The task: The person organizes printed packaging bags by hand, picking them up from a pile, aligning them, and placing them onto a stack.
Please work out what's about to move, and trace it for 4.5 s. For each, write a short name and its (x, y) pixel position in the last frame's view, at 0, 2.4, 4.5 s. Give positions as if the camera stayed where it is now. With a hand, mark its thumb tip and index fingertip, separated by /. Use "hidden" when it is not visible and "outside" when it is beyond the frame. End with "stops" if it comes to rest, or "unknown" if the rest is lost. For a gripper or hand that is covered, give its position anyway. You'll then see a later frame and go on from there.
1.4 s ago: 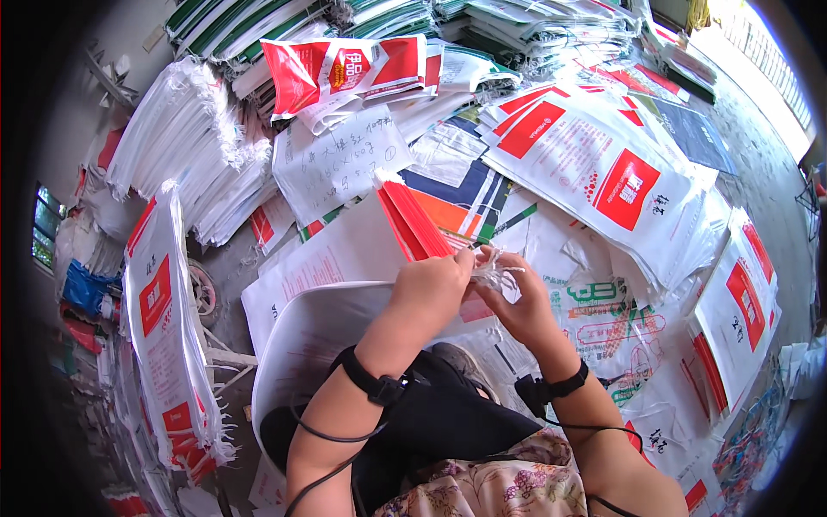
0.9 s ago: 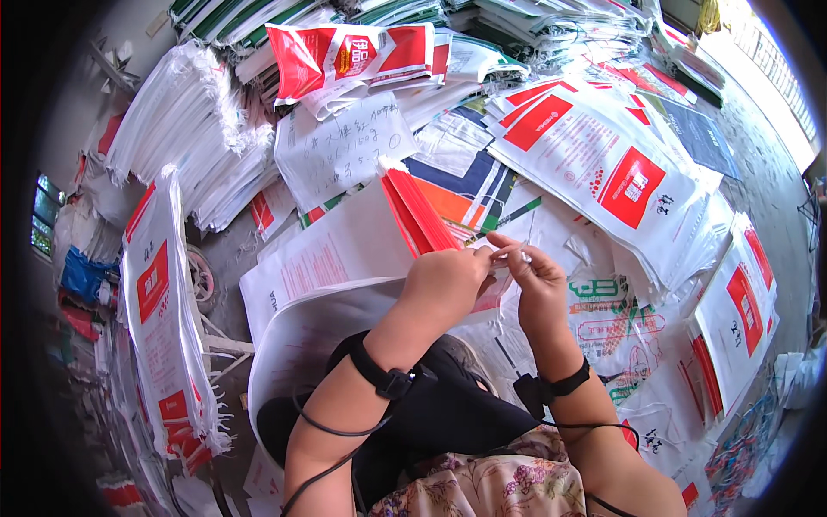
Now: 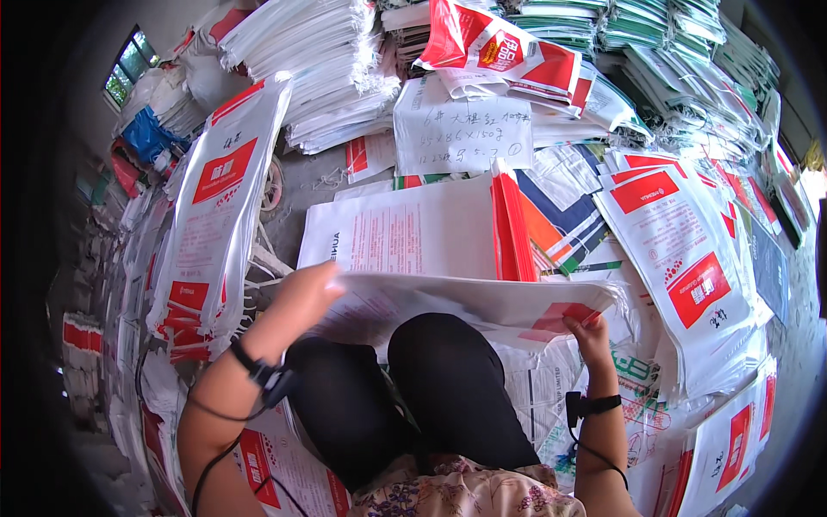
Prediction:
white woven bag with red print: (459, 300) (481, 290) (379, 235)
left hand: (340, 292)/(332, 279) (238, 354)/(231, 341) (284, 180)/(286, 173)
right hand: (565, 320)/(566, 311) (581, 299)/(582, 288) (504, 257)/(511, 249)

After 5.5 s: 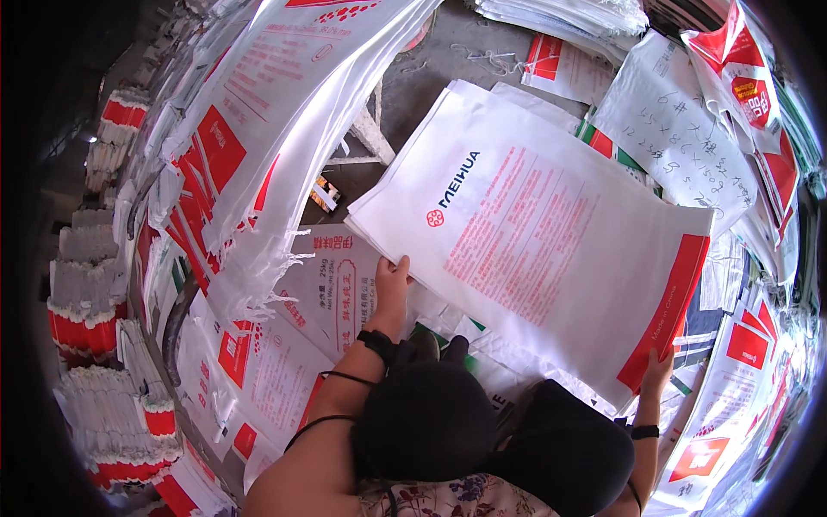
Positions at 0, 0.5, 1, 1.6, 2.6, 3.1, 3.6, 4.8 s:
white woven bag with red print: (536, 237) (545, 239) (537, 235) (537, 237) (527, 223) (532, 220) (530, 222) (538, 212)
left hand: (406, 257)/(403, 254) (412, 259)/(415, 253) (399, 243)/(404, 246) (394, 238)/(398, 236) (385, 236)/(388, 234) (385, 235)/(389, 232) (400, 275)/(397, 273) (341, 395)/(334, 381)
right hand: (655, 349)/(665, 341) (652, 342)/(666, 338) (645, 337)/(669, 326) (634, 355)/(661, 337) (619, 365)/(641, 342) (620, 361)/(638, 338) (634, 360)/(656, 338) (654, 382)/(659, 363)

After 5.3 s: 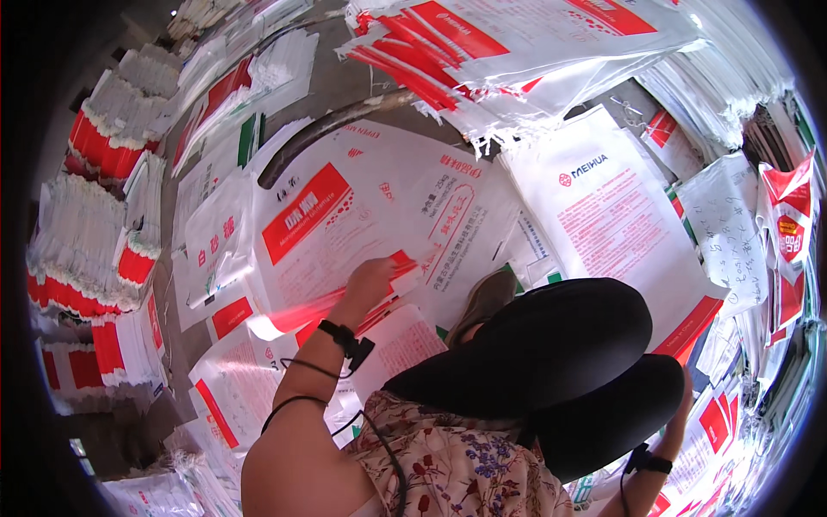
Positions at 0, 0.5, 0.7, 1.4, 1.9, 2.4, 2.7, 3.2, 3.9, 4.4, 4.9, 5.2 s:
white woven bag with red print: (329, 246) (427, 266) (651, 225) (727, 166) (709, 177) (781, 211) (685, 235) (615, 230) (608, 241) (608, 245) (602, 239) (602, 239)
left hand: (387, 273)/(392, 268) (672, 289)/(686, 279) (639, 294)/(679, 306) (589, 237)/(581, 270) (630, 214)/(630, 251) (629, 160)/(629, 154) (576, 209)/(576, 200) (521, 222)/(521, 212) (520, 225)/(524, 214) (523, 228)/(526, 216) (514, 250)/(514, 257) (525, 250)/(520, 257)
right hand: (669, 382)/(675, 367) (682, 308)/(684, 272) (808, 296)/(803, 277) unknown

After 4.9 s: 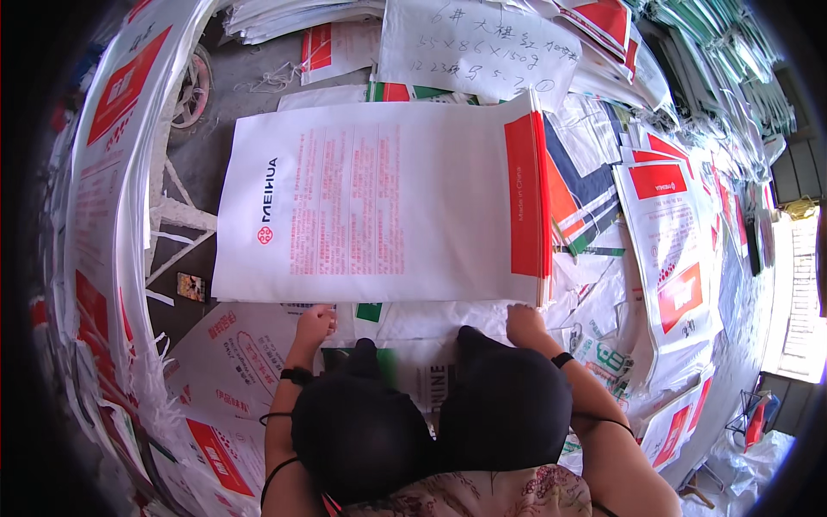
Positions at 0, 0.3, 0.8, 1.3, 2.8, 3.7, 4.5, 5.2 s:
bundle of red and white printed bags: (110, 187) (110, 187) (110, 187) (102, 200) (119, 197) (130, 200) (118, 177) (130, 193)
left hand: (326, 313)/(334, 313) (332, 302)/(337, 308) (274, 336)/(281, 323) (139, 385)/(145, 351) (124, 346)/(130, 328) (125, 344)/(132, 316) stops
right hand: (506, 323)/(510, 319) (509, 310)/(514, 306) (530, 302)/(528, 294) (362, 262)/(326, 227) (122, 365)/(106, 346) (141, 346)/(129, 311) (104, 287)/(78, 304) (147, 310)/(125, 329)

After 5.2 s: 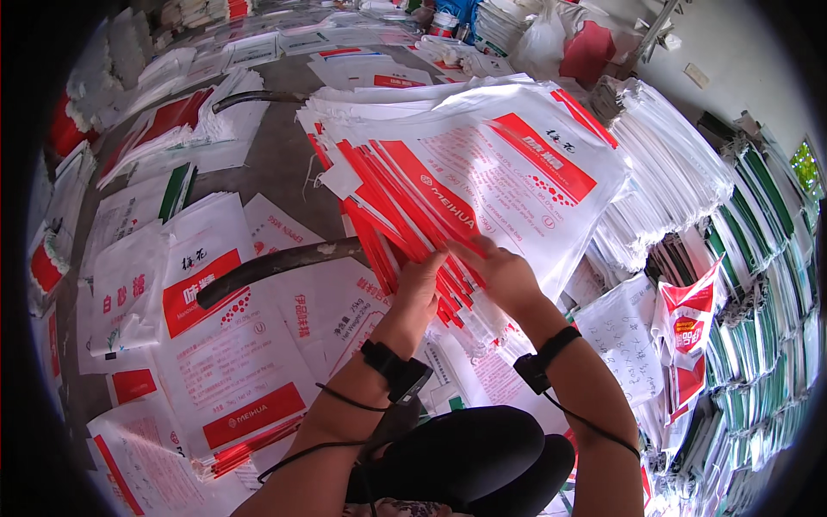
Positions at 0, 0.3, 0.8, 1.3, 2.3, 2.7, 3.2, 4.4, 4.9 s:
bundle of red and white printed bags: (485, 191) (482, 189) (488, 187) (496, 196) (492, 193) (494, 189) (498, 194) (493, 193) (508, 162)
right hand: (484, 272)/(457, 245) (473, 264)/(472, 247) (580, 197)/(553, 165) (477, 263)/(479, 250) (465, 270)/(477, 246) (540, 223)/(530, 211) (493, 277)/(483, 254) (486, 267)/(488, 256) (558, 230)/(523, 199)

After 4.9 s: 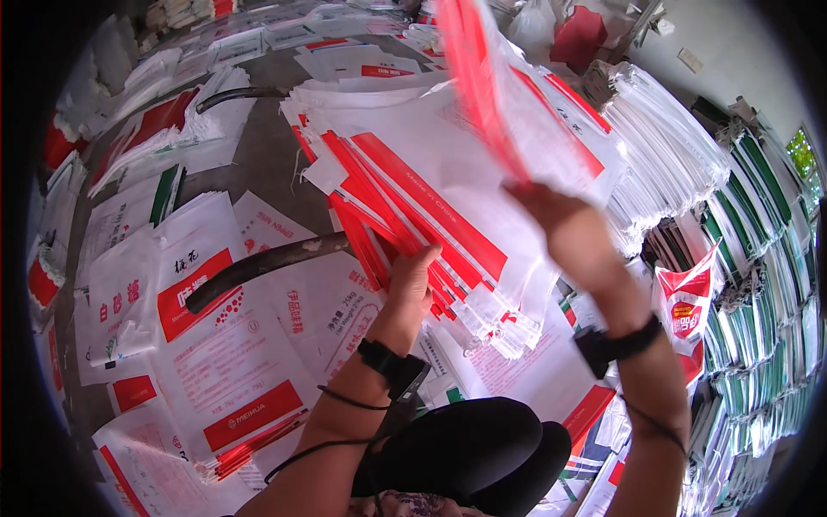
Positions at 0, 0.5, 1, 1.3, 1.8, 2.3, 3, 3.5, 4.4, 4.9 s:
bundle of red and white printed bags: (498, 149) (486, 175) (515, 128) (486, 179) (478, 179) (480, 183) (491, 137) (477, 176) (479, 187) (492, 180)
left hand: (440, 241)/(428, 232) (443, 240)/(432, 229) (438, 238)/(425, 228) (419, 240)/(437, 229) (437, 258)/(435, 237) (437, 254)/(437, 234) (433, 253)/(431, 232) (437, 252)/(435, 233) (419, 243)/(427, 226) (429, 244)/(428, 230)
right hand: (551, 217)/(513, 186) (485, 266)/(483, 243) (609, 134)/(568, 100) (491, 276)/(471, 254) (459, 286)/(470, 255) (465, 285)/(475, 249) (588, 164)/(543, 130) (494, 260)/(489, 248) (476, 292)/(477, 262) (479, 254)/(469, 213)

